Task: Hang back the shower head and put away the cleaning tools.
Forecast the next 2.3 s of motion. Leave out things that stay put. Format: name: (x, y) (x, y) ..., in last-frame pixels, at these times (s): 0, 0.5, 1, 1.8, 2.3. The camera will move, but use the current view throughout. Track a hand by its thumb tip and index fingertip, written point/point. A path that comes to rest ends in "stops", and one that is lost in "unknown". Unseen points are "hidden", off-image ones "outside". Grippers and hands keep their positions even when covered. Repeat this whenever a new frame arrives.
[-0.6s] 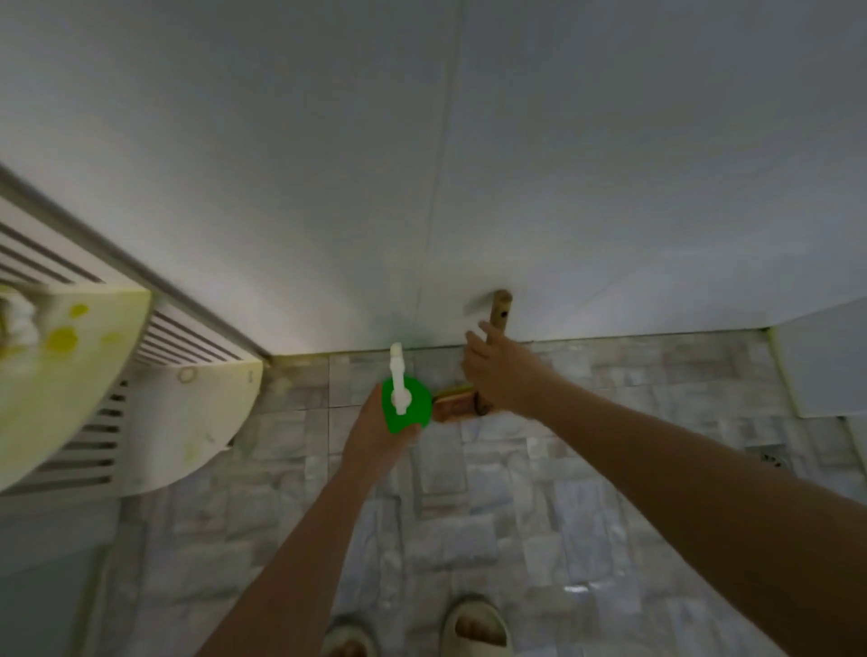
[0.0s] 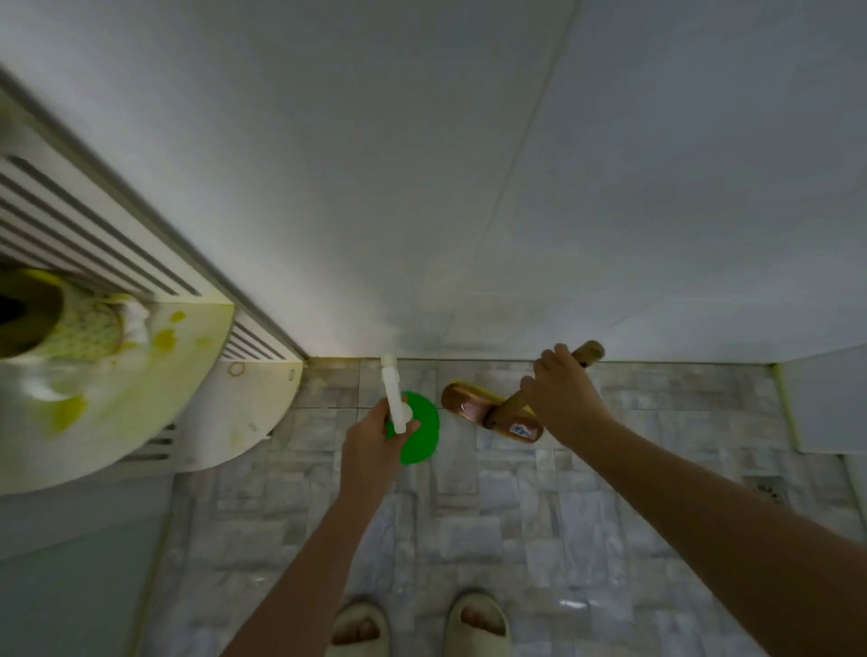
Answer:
brown scrub brush with wooden handle: (515, 404) (608, 452) hidden outside outside
right hand: (546, 398)/(547, 383) outside/(778, 361) unknown

